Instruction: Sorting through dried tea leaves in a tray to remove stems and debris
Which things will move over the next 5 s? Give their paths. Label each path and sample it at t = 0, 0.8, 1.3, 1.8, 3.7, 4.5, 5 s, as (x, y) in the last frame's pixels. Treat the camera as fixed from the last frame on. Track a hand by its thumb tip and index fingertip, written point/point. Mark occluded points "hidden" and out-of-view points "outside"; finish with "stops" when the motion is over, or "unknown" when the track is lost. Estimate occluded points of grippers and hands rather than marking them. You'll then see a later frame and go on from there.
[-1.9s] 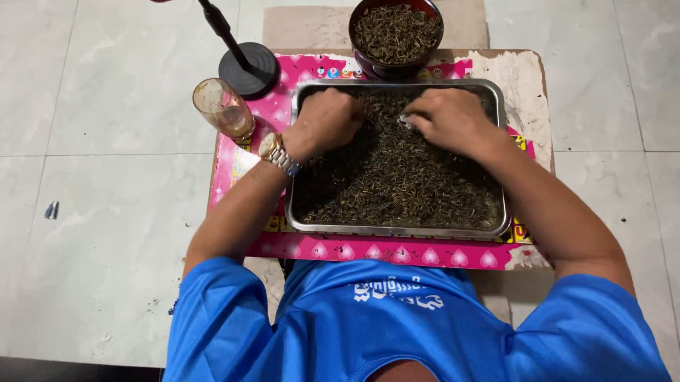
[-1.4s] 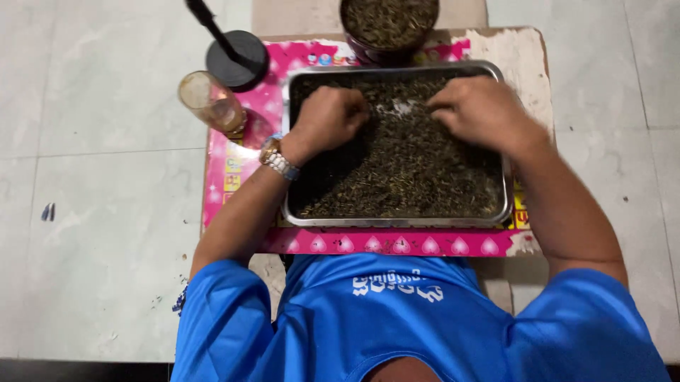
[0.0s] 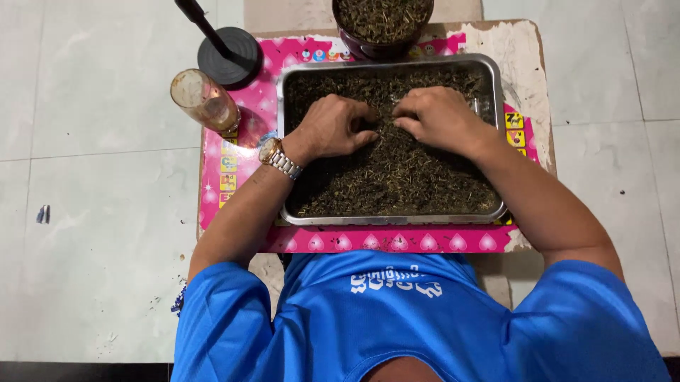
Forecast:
left hand: (372, 135)/(372, 120) (374, 136)/(372, 121) (374, 135)/(372, 121) (375, 134)/(367, 123) (59, 3)/outside (288, 109)/(274, 95) (374, 148)/(374, 130)
right hand: (397, 119)/(397, 114) (401, 113)/(396, 111) (407, 105)/(400, 104) (414, 57)/(412, 62) (394, 151)/(395, 133) (397, 135)/(402, 133) (405, 155)/(397, 122)

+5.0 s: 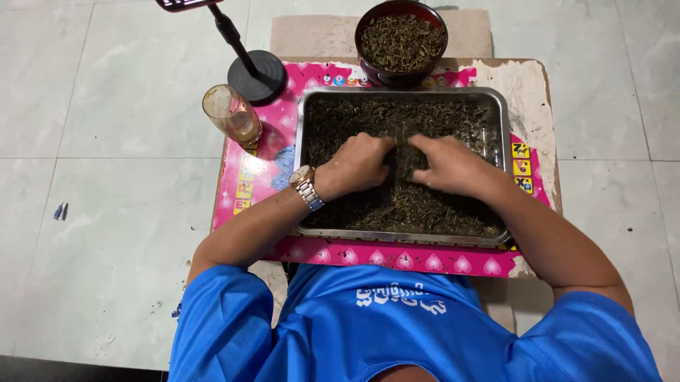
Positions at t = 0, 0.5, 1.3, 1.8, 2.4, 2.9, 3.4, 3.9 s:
left hand: (386, 168)/(387, 152) (364, 175)/(344, 139) (362, 143)/(368, 139) (374, 146)/(377, 141) (379, 151)/(381, 146) (387, 141)/(379, 142) (380, 156)/(378, 146) (378, 146)/(378, 142)
right hand: (415, 177)/(409, 145) (431, 205)/(433, 165) (426, 137)/(422, 126) (412, 143)/(416, 138) (410, 149)/(412, 142) (407, 143)/(407, 133) (408, 152)/(409, 142) (407, 145)/(410, 142)

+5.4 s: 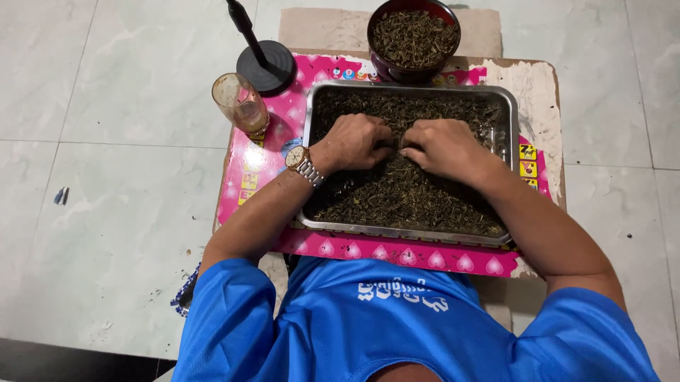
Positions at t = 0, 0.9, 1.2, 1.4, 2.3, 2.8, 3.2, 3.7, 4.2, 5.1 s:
left hand: (387, 154)/(386, 144) (399, 152)/(387, 140) (400, 153)/(386, 141) (400, 153)/(387, 141) (400, 154)/(380, 141) (398, 155)/(385, 143) (399, 155)/(384, 143) (400, 156)/(384, 144) (371, 137)/(370, 135) (378, 133)/(378, 131)
right hand: (406, 151)/(407, 142) (409, 134)/(410, 133) (410, 134)/(410, 133) (412, 134)/(409, 131) (421, 39)/(417, 33) (416, 149)/(414, 142) (415, 146)/(424, 141) (417, 148)/(423, 144) (429, 132)/(431, 127) (411, 132)/(412, 125)

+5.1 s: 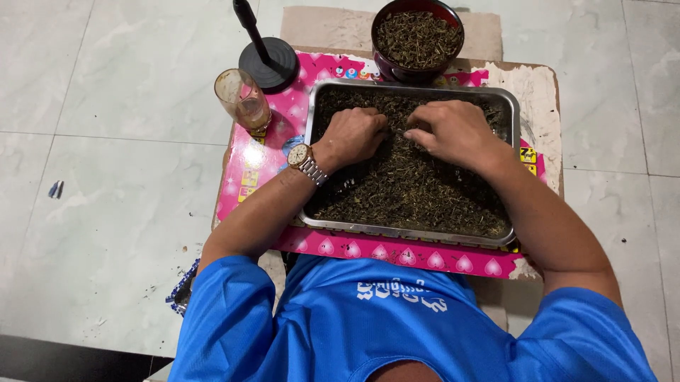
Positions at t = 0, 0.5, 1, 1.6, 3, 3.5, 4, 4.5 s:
left hand: (380, 132)/(380, 130) (387, 122)/(386, 122) (397, 131)/(396, 132) (400, 130)/(396, 133) (398, 138)/(390, 138) (391, 154)/(385, 143) (388, 153)/(389, 146) (394, 141)/(388, 133)
right hand: (414, 131)/(415, 125) (417, 138)/(418, 130) (405, 134)/(402, 129) (419, 108)/(420, 111) (419, 140)/(419, 136) (423, 141)/(425, 142) (414, 154)/(415, 150) (415, 157)/(417, 150)

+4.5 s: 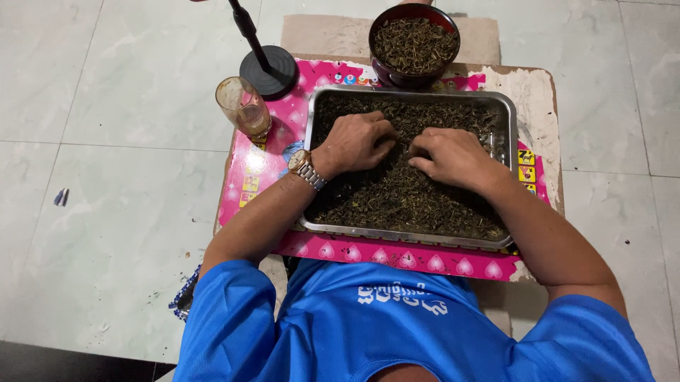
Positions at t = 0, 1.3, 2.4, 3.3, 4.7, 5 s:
left hand: (393, 144)/(387, 137) (389, 142)/(379, 141) (451, 139)/(445, 123) (350, 178)/(339, 159) (388, 136)/(387, 134) (389, 148)/(388, 139)
right hand: (414, 160)/(416, 153) (428, 115)/(428, 113) (238, 215)/(254, 199) (457, 167)/(459, 151) (409, 134)/(409, 122) (408, 142)/(411, 132)

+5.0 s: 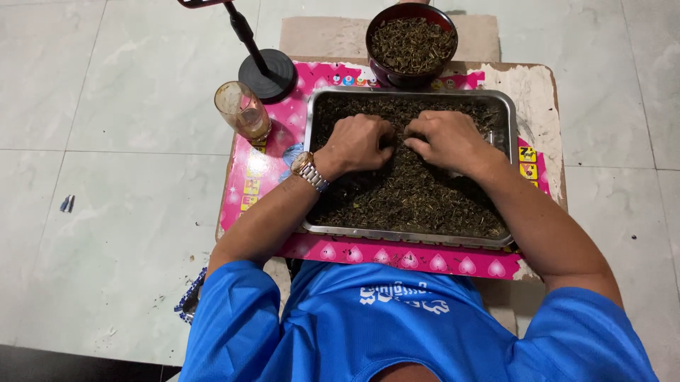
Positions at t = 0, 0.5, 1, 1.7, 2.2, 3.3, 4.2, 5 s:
left hand: (389, 148)/(387, 138) (389, 142)/(387, 139) (394, 132)/(395, 128) (376, 123)/(378, 121) (383, 140)/(383, 132) (383, 134)/(382, 129) (392, 158)/(390, 146) (387, 142)/(386, 139)
right hand: (408, 141)/(410, 131) (405, 134)/(405, 123) (413, 117)/(413, 117) (415, 121)/(411, 113) (407, 126)/(408, 121) (414, 117)/(413, 116) (409, 152)/(407, 138) (410, 134)/(408, 131)

